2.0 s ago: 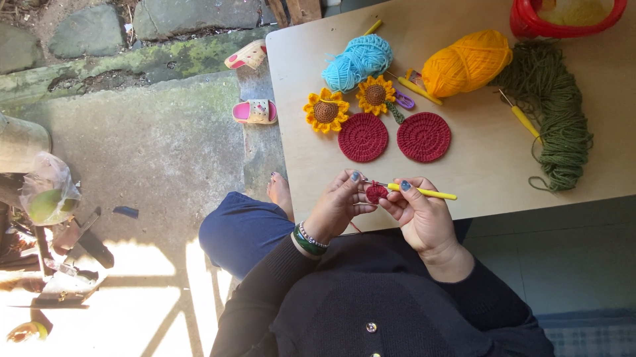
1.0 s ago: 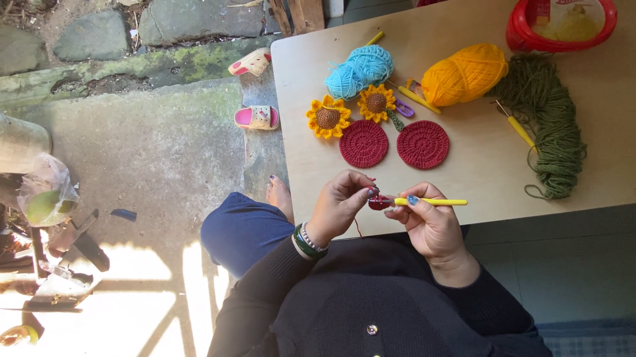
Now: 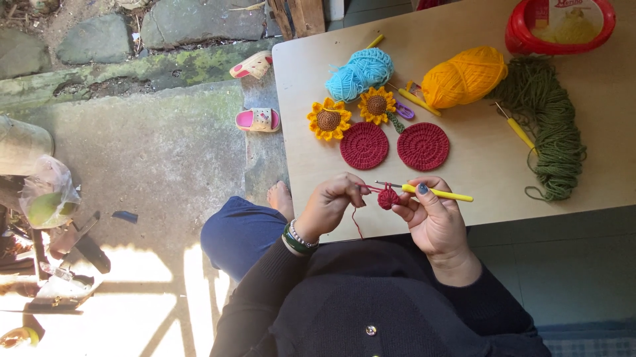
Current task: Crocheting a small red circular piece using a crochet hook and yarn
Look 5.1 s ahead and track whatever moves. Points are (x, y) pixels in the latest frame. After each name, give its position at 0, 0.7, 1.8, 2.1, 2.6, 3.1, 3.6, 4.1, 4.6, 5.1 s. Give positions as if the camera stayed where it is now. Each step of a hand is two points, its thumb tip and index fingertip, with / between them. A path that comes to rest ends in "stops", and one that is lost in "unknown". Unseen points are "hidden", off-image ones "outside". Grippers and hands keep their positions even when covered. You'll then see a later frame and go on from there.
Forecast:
yellow-handled crochet hook: (427, 191) (433, 191) (429, 203) (432, 209) (437, 218) (439, 214) (417, 198) (414, 194) stops
small red crochet piece in progress: (388, 198) (390, 194) (374, 211) (374, 220) (372, 224) (370, 220) (377, 200) (377, 201) (382, 202) (383, 191)
left hand: (350, 193)/(361, 202) (369, 198)/(369, 166) (383, 214)/(375, 159) (385, 226)/(381, 166) (381, 239)/(385, 176) (378, 233)/(387, 182) (384, 204)/(357, 153) (378, 210)/(343, 149) (369, 198)/(372, 178) (388, 201)/(383, 162)
right hand: (422, 186)/(417, 182) (425, 186)/(420, 181) (420, 202)/(413, 195) (418, 212)/(410, 205) (420, 226)/(414, 221) (423, 222)/(417, 219) (412, 195)/(406, 190) (411, 191)/(405, 186) (416, 190)/(410, 186) (416, 188)/(410, 182)

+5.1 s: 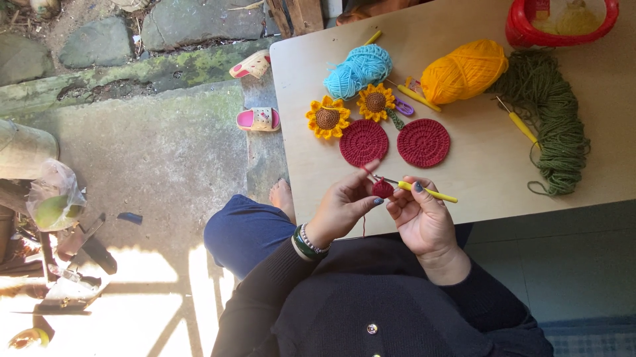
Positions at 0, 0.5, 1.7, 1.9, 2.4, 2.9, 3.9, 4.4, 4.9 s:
yellow-handled crochet hook: (417, 188) (412, 198) (416, 185) (414, 186) (414, 187) (417, 186) (458, 162) (447, 165) (449, 169)
small red crochet piece in progress: (383, 189) (381, 201) (383, 188) (383, 191) (383, 192) (384, 193) (411, 180) (408, 186) (405, 183)
left hand: (387, 199)/(382, 160) (378, 212)/(356, 146) (384, 194)/(382, 170) (379, 188)/(379, 171) (369, 188)/(380, 170) (379, 204)/(378, 164) (348, 212)/(347, 144) (387, 234)/(393, 178) (379, 221)/(377, 148)
right hand: (416, 186)/(410, 180) (404, 194)/(403, 187) (390, 182)/(401, 175) (393, 184)/(398, 174) (407, 179)/(399, 177) (411, 181)/(402, 177) (440, 163)/(431, 154) (437, 167)/(425, 160) (435, 168)/(424, 160)

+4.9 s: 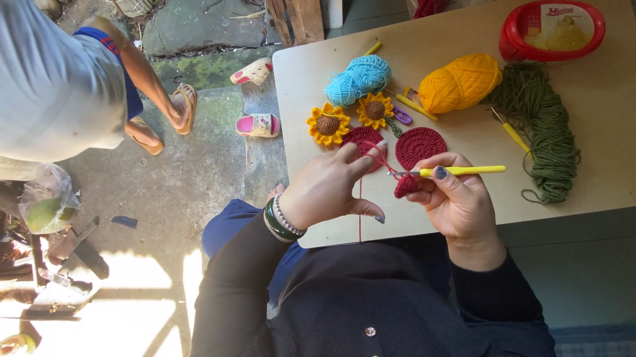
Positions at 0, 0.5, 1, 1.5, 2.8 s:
yellow-handled crochet hook: (450, 172) (459, 167) (443, 173) (438, 183) (431, 182)
small red crochet piece in progress: (407, 185) (418, 182) (407, 185) (400, 188) (389, 194)
left hand: (382, 221)/(381, 150) (396, 188)/(381, 155) (391, 205)/(382, 142) (397, 201)/(394, 147) (399, 202)/(376, 138)
right hand: (437, 171)/(426, 163) (452, 168)/(441, 160) (436, 175)/(427, 164) (425, 185)/(422, 173) (414, 178)/(412, 175)

